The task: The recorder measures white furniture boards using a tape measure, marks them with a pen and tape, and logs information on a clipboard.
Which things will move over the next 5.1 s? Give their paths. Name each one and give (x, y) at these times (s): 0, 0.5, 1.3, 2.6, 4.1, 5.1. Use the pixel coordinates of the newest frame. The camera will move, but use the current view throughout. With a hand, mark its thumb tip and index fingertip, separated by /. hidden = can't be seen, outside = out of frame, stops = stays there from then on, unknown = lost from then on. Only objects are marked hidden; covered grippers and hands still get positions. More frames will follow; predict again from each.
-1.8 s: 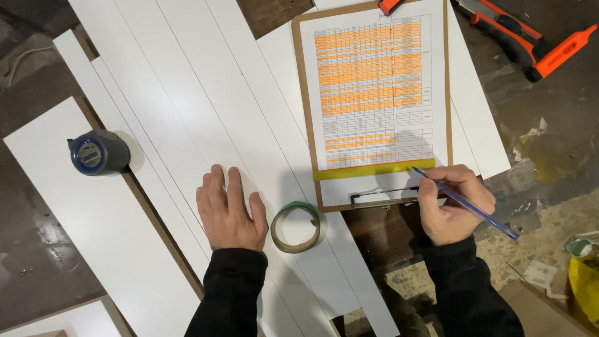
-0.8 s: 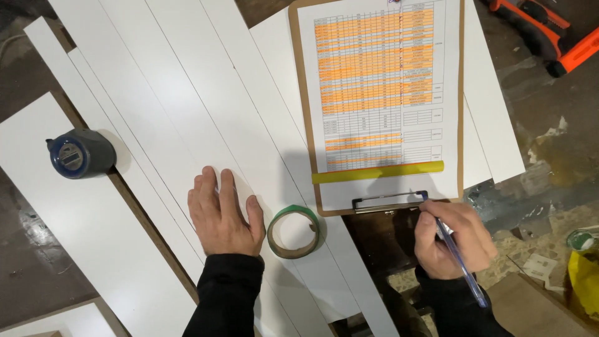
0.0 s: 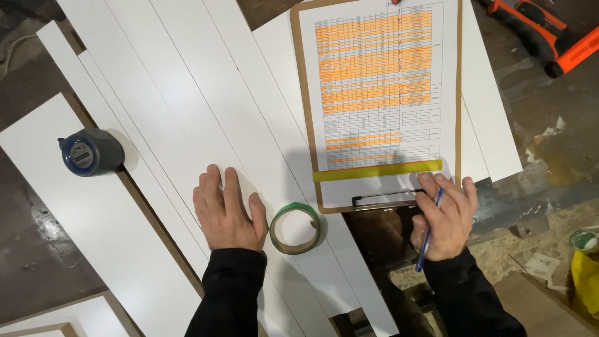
blue ballpoint pen: (429, 230) (415, 229) (412, 222) (461, 208) (450, 199) (460, 208)
right hand: (417, 213)/(419, 194) (400, 210)/(402, 194) (394, 206)/(399, 189) (418, 176)/(421, 174) (411, 169)/(417, 166) (420, 171)/(426, 170)

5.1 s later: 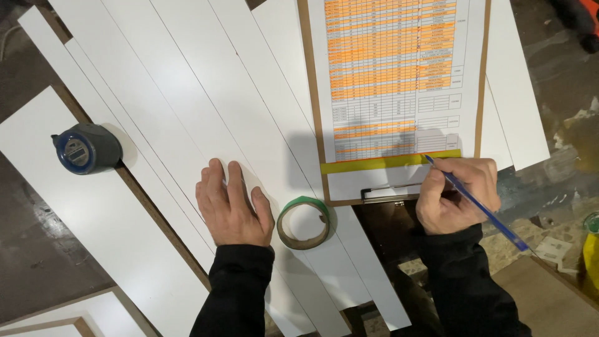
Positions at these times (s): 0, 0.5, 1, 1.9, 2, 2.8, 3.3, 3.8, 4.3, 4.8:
blue ballpoint pen: (476, 203) (461, 204) (458, 199) (459, 194) stops
right hand: (432, 163)/(439, 162) (428, 166)/(434, 167) (424, 163)/(433, 165) (422, 161)/(433, 162) (421, 159)/(432, 162) (420, 160)/(429, 161) stops

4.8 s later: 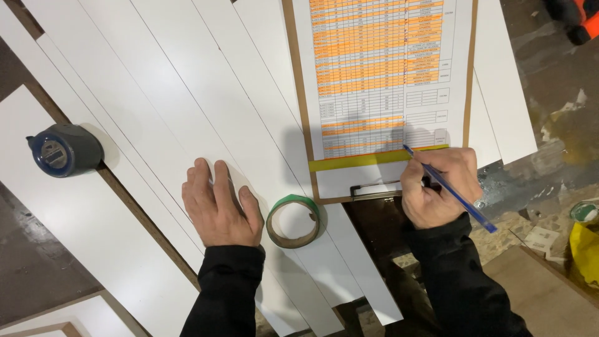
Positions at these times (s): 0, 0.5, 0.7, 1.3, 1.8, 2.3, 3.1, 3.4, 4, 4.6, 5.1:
blue ballpoint pen: (449, 188) (533, 213) (568, 150) (552, 119) (544, 130) stops
orange highlighter: (588, 29) (588, 29) (588, 29) (588, 29) outside outside (472, 184) (460, 185) (459, 184) stops
left hand: (243, 190)/(221, 165) (241, 189)/(220, 165) (243, 190)/(221, 165) (242, 190)/(222, 167) (243, 188)/(222, 164) (245, 189)/(224, 165) (390, 213)/(372, 179) (397, 206)/(375, 170) stops
right hand: (410, 154)/(420, 156) (498, 185)/(511, 178) (527, 160)/(537, 164) (517, 126)/(533, 125) outside outside (437, 178)/(440, 179) (425, 180)/(427, 178) (425, 179)/(427, 176) stops

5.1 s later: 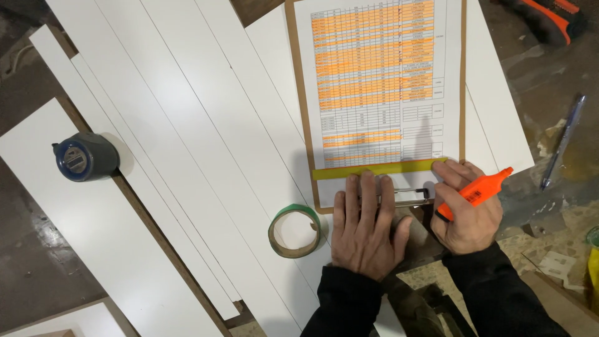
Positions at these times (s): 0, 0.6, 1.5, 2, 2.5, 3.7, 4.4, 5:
orange highlighter: (475, 194) (474, 191) (477, 192) (431, 194) (353, 172) (374, 171) (422, 167) (430, 163)
left hand: (409, 218)/(385, 179) (411, 220)/(384, 178) (413, 222)/(384, 178) (408, 224)/(383, 178) (395, 219)/(382, 182) (399, 216)/(380, 175) (393, 215)/(378, 173) (393, 212)/(377, 171)
right hand: (439, 190)/(441, 185) (439, 191)/(439, 185) (441, 188)/(443, 184) (451, 191)/(433, 167) (354, 164)/(353, 155) (373, 159)/(380, 155) (414, 152)/(424, 151) (421, 150)/(432, 147)

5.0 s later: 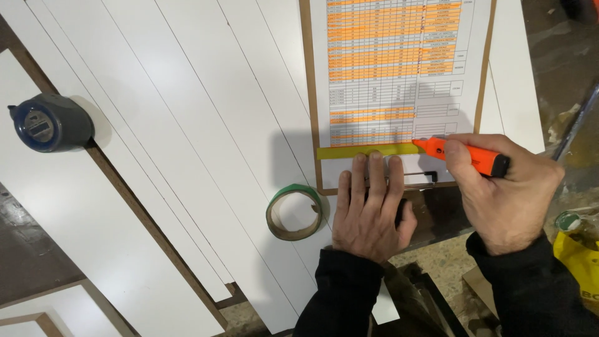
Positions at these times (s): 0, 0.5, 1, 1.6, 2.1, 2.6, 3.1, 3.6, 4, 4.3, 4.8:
orange highlighter: (463, 155) (489, 158) (477, 154) (472, 157) (471, 155) (470, 154) (468, 155) (465, 153) (479, 154) (380, 163) (361, 158)
right hand: (451, 139)/(461, 137) (480, 152)/(486, 140) (463, 165)/(485, 144) (455, 173)/(484, 144) (455, 171)/(482, 146) (454, 172)/(479, 144) (454, 171)/(477, 143) (450, 167)/(474, 141) (470, 176)/(489, 143) (388, 153)/(385, 144) (362, 149)/(360, 143)

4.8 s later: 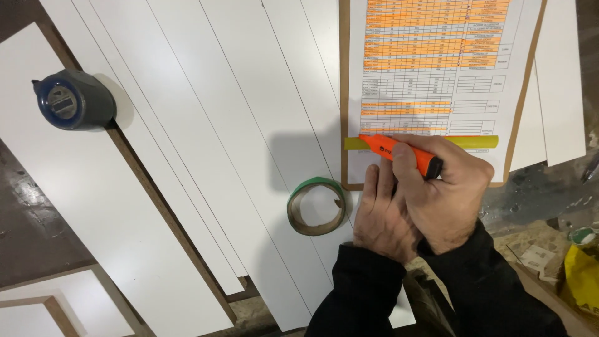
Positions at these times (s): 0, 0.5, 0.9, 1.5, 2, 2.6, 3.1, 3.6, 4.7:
orange highlighter: (402, 154) (404, 154) (421, 154) (463, 155) (484, 156) (521, 168) (578, 266) outside outside
yellow ruler strip: (421, 142) (416, 143) (414, 144) (412, 145) (413, 146) (410, 145) (432, 180) stops
left hand: (432, 213)/(425, 170) (428, 209)/(421, 167) (437, 212)/(423, 163) (427, 207)/(419, 160) (425, 207)/(417, 159) (422, 206)/(412, 159) (431, 220)/(425, 182) outside/(377, 334) outside
right hand: (405, 145)/(403, 139) (408, 144)/(411, 140) (422, 141)/(427, 141) (460, 140)/(471, 141) (477, 139)/(488, 139) (527, 164)/(521, 156) (597, 287)/(585, 259) outside outside

